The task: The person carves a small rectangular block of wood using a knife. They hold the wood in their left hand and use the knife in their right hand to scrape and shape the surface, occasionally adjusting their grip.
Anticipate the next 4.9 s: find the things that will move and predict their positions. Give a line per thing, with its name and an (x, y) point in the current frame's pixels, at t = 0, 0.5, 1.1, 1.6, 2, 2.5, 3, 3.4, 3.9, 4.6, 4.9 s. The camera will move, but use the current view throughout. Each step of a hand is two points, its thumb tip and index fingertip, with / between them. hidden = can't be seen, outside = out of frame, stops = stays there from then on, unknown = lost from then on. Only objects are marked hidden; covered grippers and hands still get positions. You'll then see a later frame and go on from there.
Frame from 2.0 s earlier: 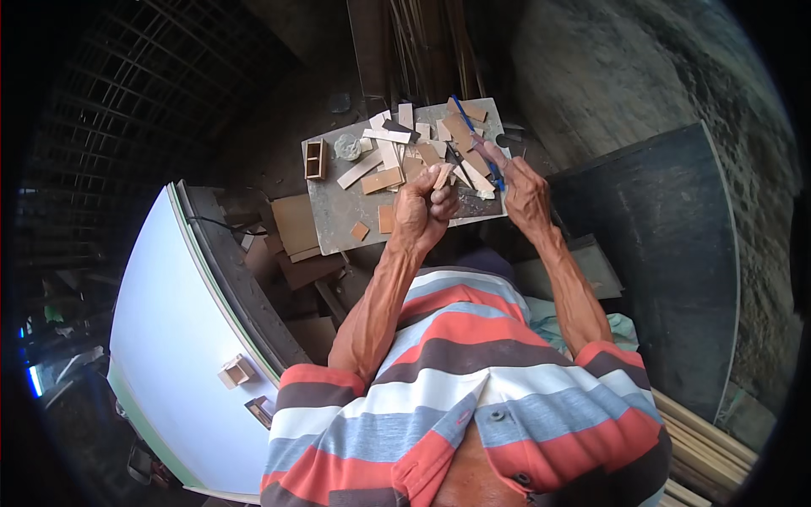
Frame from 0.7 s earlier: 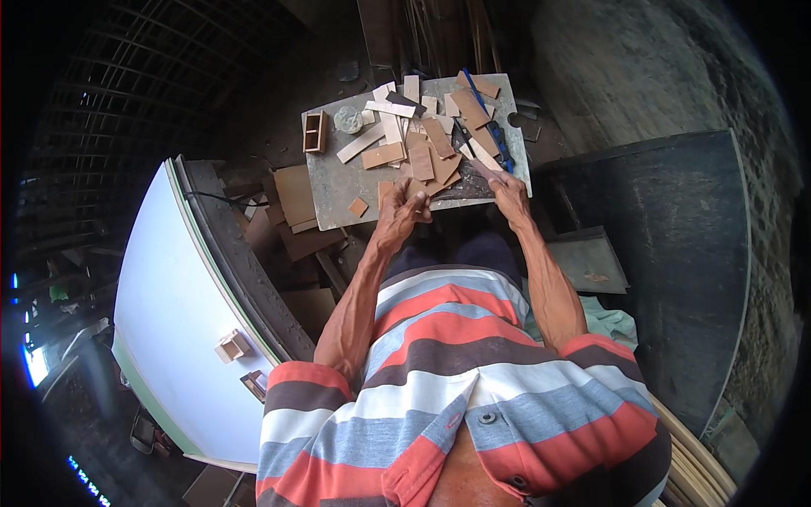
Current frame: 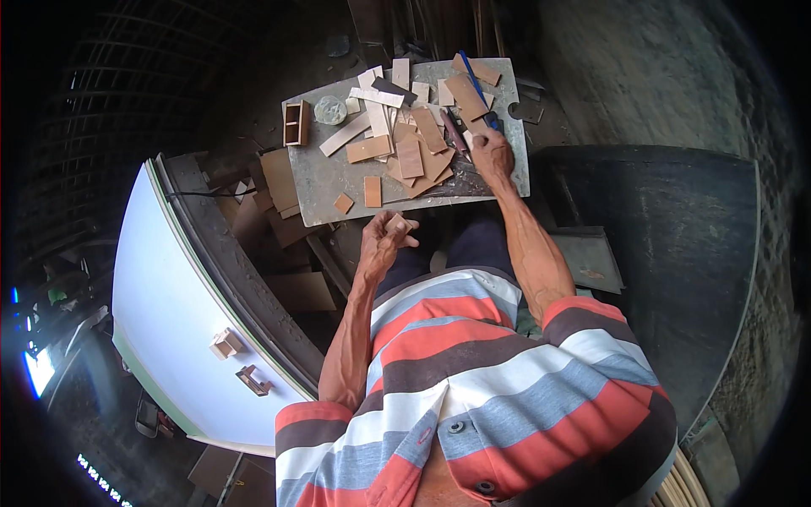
small light wood block: (397, 226) (389, 223) (383, 232) (388, 220) (388, 211) (388, 215) (390, 218) (405, 199) (410, 179) (405, 174) (394, 192)
black pen: hidden hidden hidden hidden hidden hidden (465, 109) (449, 127) (465, 110) (446, 126) (465, 122)
left hand: (402, 218)/(406, 218) (397, 219)/(396, 221) (387, 225)/(390, 229) (394, 218)/(392, 216) (395, 211)/(394, 208) (391, 214)/(391, 212) (393, 218)/(393, 216) (407, 200)/(403, 197) (408, 181)/(403, 174) (401, 171)/(398, 170) (390, 183)/(390, 182)
right hand: (475, 136)/(479, 133) (454, 128)/(463, 125) (451, 121)/(459, 126) (457, 124)/(464, 123) (461, 130)/(465, 129) (463, 132)/(469, 133) (462, 121)/(474, 125) (462, 123)/(474, 130) (460, 126)/(468, 132) (435, 149)/(453, 141) (454, 141)/(470, 131)

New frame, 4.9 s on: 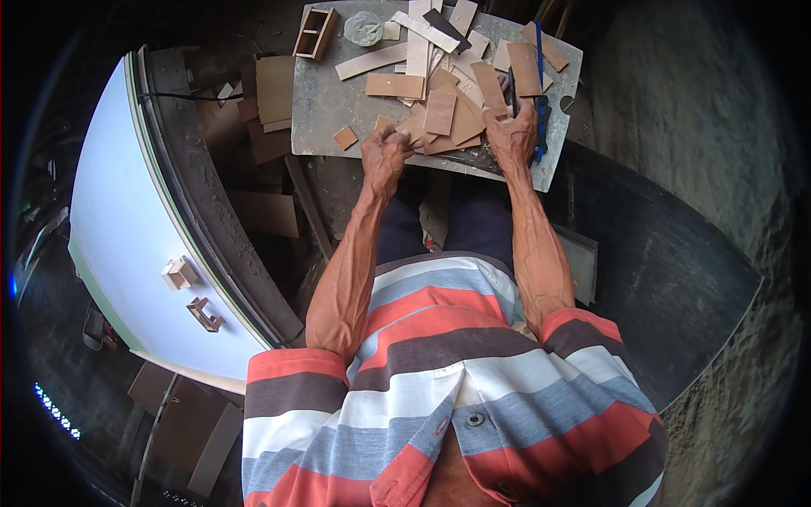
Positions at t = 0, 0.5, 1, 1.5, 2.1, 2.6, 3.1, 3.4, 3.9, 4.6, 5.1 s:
small light wood block: (407, 141) (377, 165) (354, 178) hidden hidden hidden hidden hidden hidden (474, 155) (462, 156)
orange-brown rectangular wood piece: (384, 124) (384, 124) (384, 133) (387, 153) (442, 136) (457, 158) (463, 180) (468, 185) (466, 182) (460, 183) (441, 178)
black pen: (512, 94) (420, 137) (377, 128) (391, 134) (506, 131) (528, 151) (529, 162) (530, 164) (527, 166) (539, 168) (551, 160)
left hand: (407, 131)/(405, 128) (371, 167)/(372, 163) (350, 183)/(351, 175) (380, 149)/(380, 138) (435, 134)/(437, 109) (433, 151)/(454, 128) (415, 148)/(452, 149) (440, 152)/(463, 149) (461, 167)/(471, 144) (462, 165)/(465, 143) (450, 162)/(445, 141)
right hand: (493, 109)/(513, 105) (428, 149)/(434, 144) (393, 150)/(398, 114) (408, 165)/(394, 125) (462, 144)/(466, 129) (481, 162)/(480, 149) (487, 174)/(483, 163) (491, 179)/(489, 168) (488, 178)/(488, 167) (510, 170)/(500, 167) (515, 175)/(500, 169)

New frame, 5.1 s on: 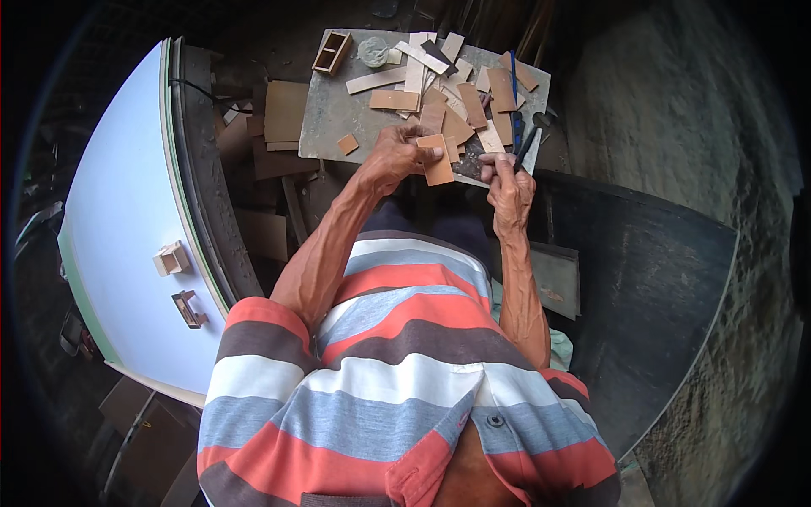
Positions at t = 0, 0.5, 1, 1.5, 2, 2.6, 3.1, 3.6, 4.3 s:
black pen: (525, 147) (476, 146) (484, 144) (516, 174) (513, 147) (484, 149) (490, 148) stops
right hand: (495, 160)/(483, 159) (451, 173)/(453, 144) (463, 159)/(462, 141) (491, 158)/(487, 154) (492, 153)/(480, 159) (461, 161)/(460, 152) (461, 162)/(461, 152) (463, 162)/(462, 152) (463, 164)/(463, 143)

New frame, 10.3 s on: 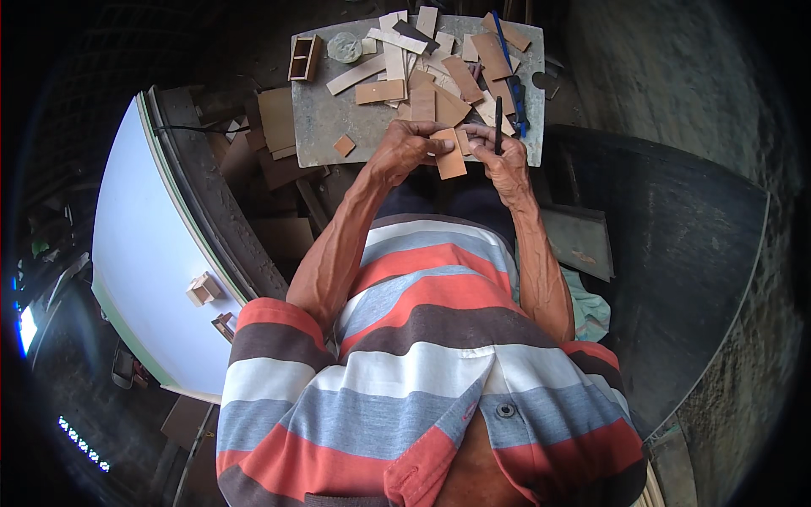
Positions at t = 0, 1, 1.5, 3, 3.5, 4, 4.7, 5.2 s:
small light wood block: (463, 142) (458, 136) (459, 137) (455, 139) (453, 139) (453, 139) (447, 139) (442, 127)
orange-brown rectangular wood piece: hidden (444, 149) (447, 149) (440, 149) (439, 149) (437, 145) (433, 148) (417, 139)
black pen: (498, 127) (528, 155) (486, 129) (494, 149) (489, 151) (487, 154) (481, 152) (478, 113)
right hand: (471, 145)/(464, 130) (507, 131)/(493, 138) (469, 142)/(468, 131) (472, 140)/(471, 135) (468, 140)/(468, 136) (469, 144)/(467, 140) (462, 141)/(459, 133) (464, 129)/(462, 147)

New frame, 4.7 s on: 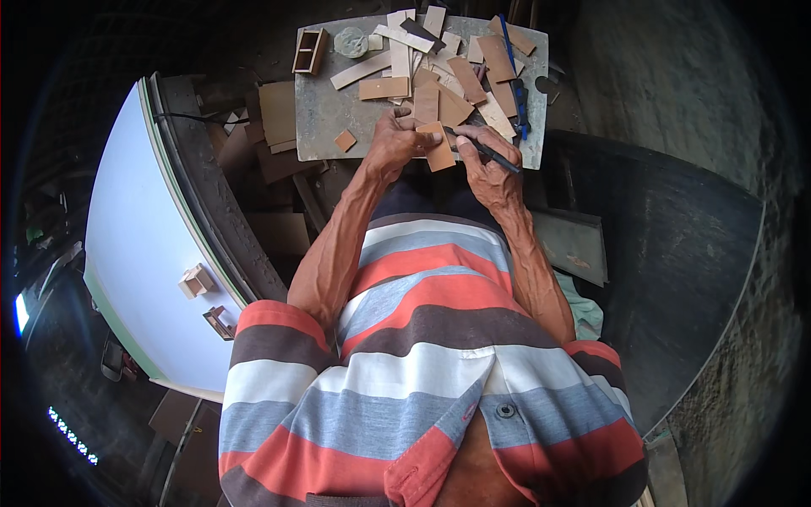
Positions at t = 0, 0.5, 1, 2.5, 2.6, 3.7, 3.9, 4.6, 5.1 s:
small light wood block: (450, 138) (444, 126) (439, 114) (416, 124) (415, 127) (484, 126) (516, 134) (533, 129) (536, 129)
orange-brown rectangular wood piece: (436, 146) (420, 137) (395, 139) (381, 122) stops
black pen: (485, 151) (483, 113) (469, 101) (450, 75) (447, 72) (448, 87) stops
small blue hacksaw: (517, 77) (517, 77) (517, 77) (517, 77) (517, 77) (526, 71) (572, 113) (549, 151) (548, 149)
left hand: (442, 137)/(415, 111) (421, 131)/(406, 112) (387, 123)/(387, 123) (412, 122)/(412, 120) (409, 125)/(410, 121) (482, 127)/(477, 120) (511, 132)/(509, 126) (528, 134)/(532, 122) (530, 127)/(527, 121)
right hand: (465, 140)/(463, 132) (467, 129)/(464, 147) (451, 122)/(448, 130) (456, 90)/(462, 89) (456, 88)/(461, 85) (530, 115)/(539, 115) (558, 149)/(561, 151) (541, 202)/(556, 172) (534, 203)/(549, 173)

